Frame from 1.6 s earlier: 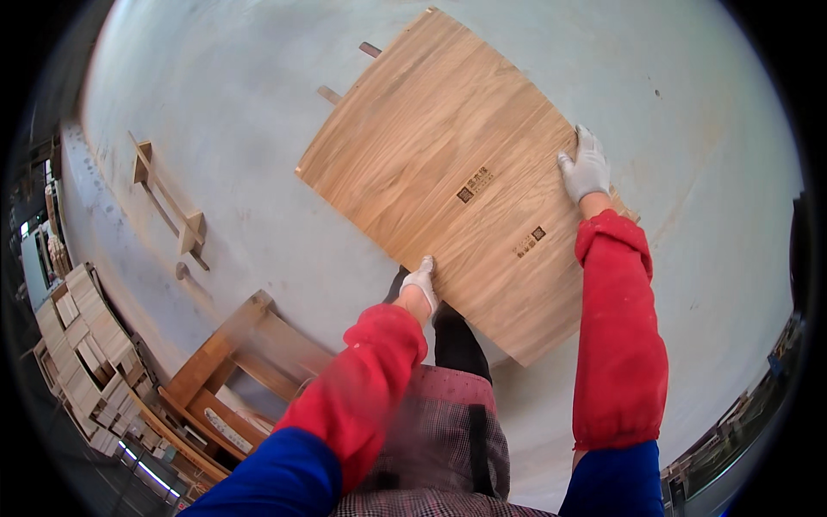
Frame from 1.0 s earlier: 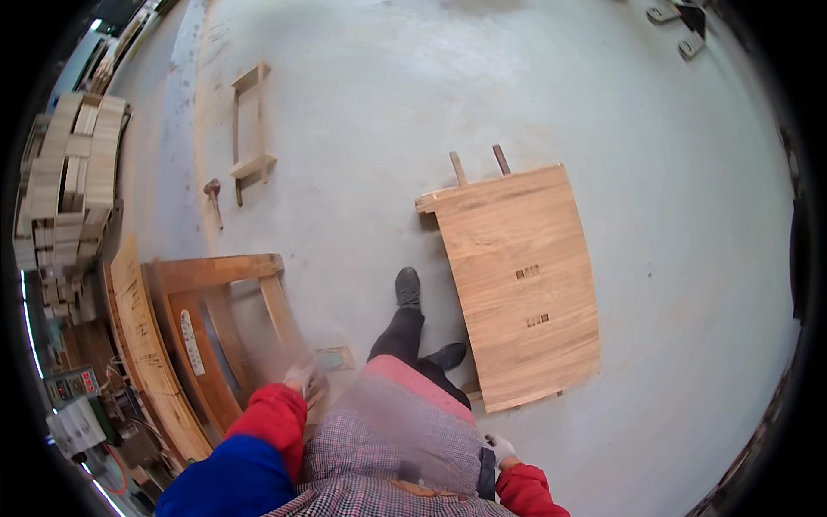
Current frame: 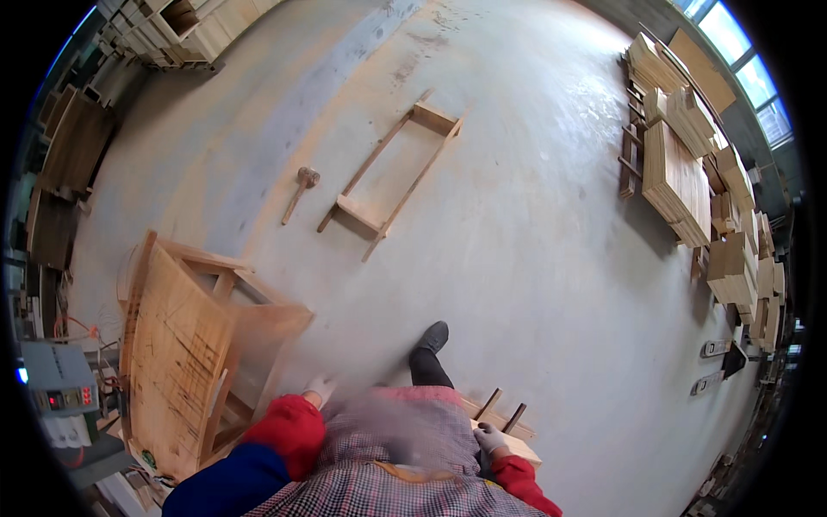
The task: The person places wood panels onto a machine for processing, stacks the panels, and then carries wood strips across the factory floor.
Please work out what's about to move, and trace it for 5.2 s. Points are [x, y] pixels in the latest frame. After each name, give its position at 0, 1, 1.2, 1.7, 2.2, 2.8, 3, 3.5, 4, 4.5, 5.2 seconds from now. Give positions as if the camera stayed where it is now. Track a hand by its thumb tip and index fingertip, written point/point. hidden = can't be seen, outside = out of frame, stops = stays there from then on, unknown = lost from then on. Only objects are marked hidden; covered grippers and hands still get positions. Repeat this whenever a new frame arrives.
long dark wood strip: [415, 189] [415, 189] [415, 189] [415, 201] [405, 190] [404, 188] [401, 190] [401, 210] [408, 202] [409, 194] [418, 232]
long dark wood strip: [370, 158] [370, 158] [370, 158] [370, 158] [370, 158] [351, 172] [388, 189] [392, 213] [399, 198] [399, 185] [405, 220]
pale wood block: [360, 215] [360, 215] [360, 215] [360, 215] [360, 215] [360, 215] [360, 215] [360, 215] [400, 160] [439, 132] [408, 114]
brown wood block: [435, 120] [435, 120] [435, 120] [435, 120] [435, 120] [435, 120] [435, 120] [435, 120] [435, 120] [435, 120] [399, 96]
left hand: [336, 382]/[330, 377] [437, 178]/[433, 182] [448, 159]/[444, 166] [441, 158]/[444, 163] [402, 175]/[403, 175] [397, 170]/[401, 173] [398, 170]/[401, 172] [400, 179]/[403, 183] [404, 181]/[406, 182] [405, 167]/[407, 170] [402, 200]/[405, 203]
right hand: [474, 429]/[479, 425] [454, 159]/[452, 158] [446, 155]/[442, 154] [447, 164]/[439, 164] [402, 153]/[393, 151] [380, 134]/[377, 135] [418, 135]/[412, 140] [360, 206]/[349, 214] [400, 156]/[407, 153] [443, 132]/[451, 126] [417, 108]/[416, 99]

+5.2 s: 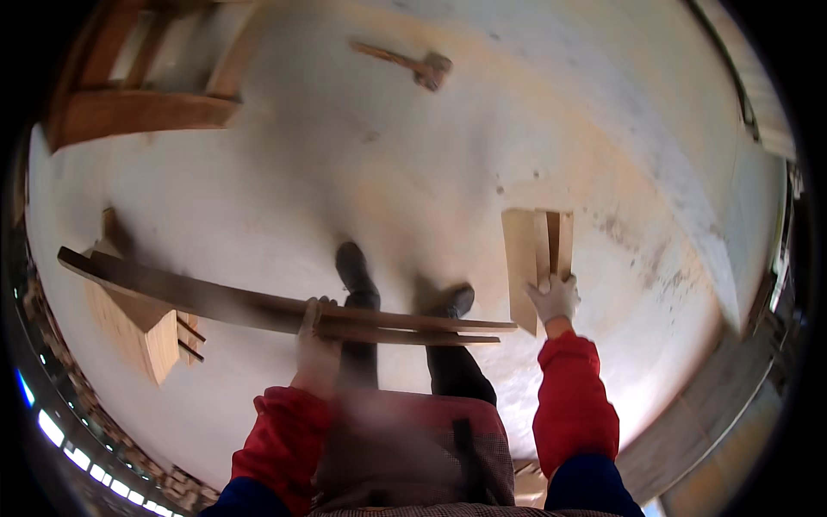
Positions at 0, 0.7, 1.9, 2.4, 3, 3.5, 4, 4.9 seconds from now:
long dark wood strip: [278, 321] [364, 504] outside outside [588, 500] [581, 473] [598, 482] outside
long dark wood strip: [287, 305] [356, 490] outside outside [586, 493] [579, 463] [597, 478] outside
pale wood block: [523, 268] [508, 445] [134, 386] [133, 386] hidden hidden hidden hidden
brown wood block: [560, 252] [556, 382] [121, 384] [119, 387] hidden hidden hidden hidden
left hand: [311, 304]/[320, 298] outside outside outside [551, 505]/[560, 495] [567, 484]/[579, 469] [594, 484]/[601, 477] outside
right hand: [529, 288]/[550, 281] [546, 409]/[590, 340] [135, 354]/[127, 348] [148, 369]/[146, 358] [291, 484]/[287, 470] outside [443, 511]/[434, 503] outside

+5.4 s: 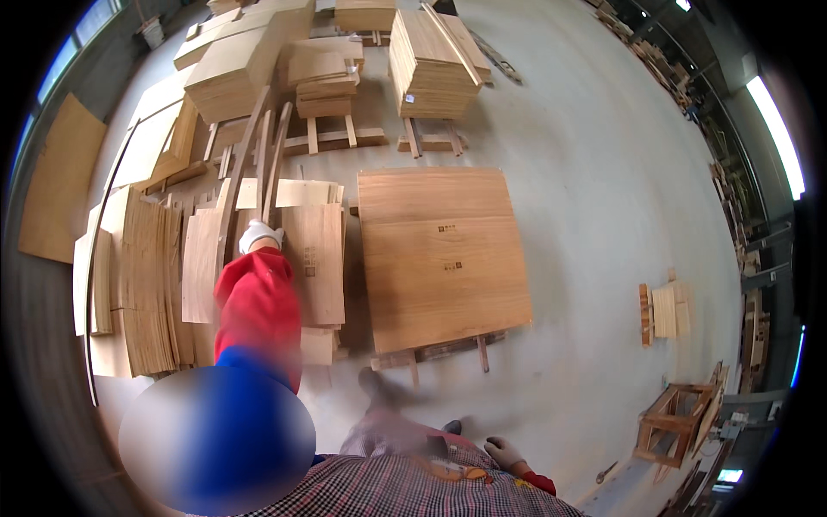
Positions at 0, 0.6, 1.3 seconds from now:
long dark wood strip: [262, 187] [242, 197] [242, 197]
long dark wood strip: [274, 181] [255, 197] [255, 197]
left hand: [279, 230]/[255, 228] [289, 257]/[259, 236] [641, 471]/[641, 449]
right hand: [485, 447]/[488, 441] [476, 472]/[476, 466] [556, 484]/[563, 476]

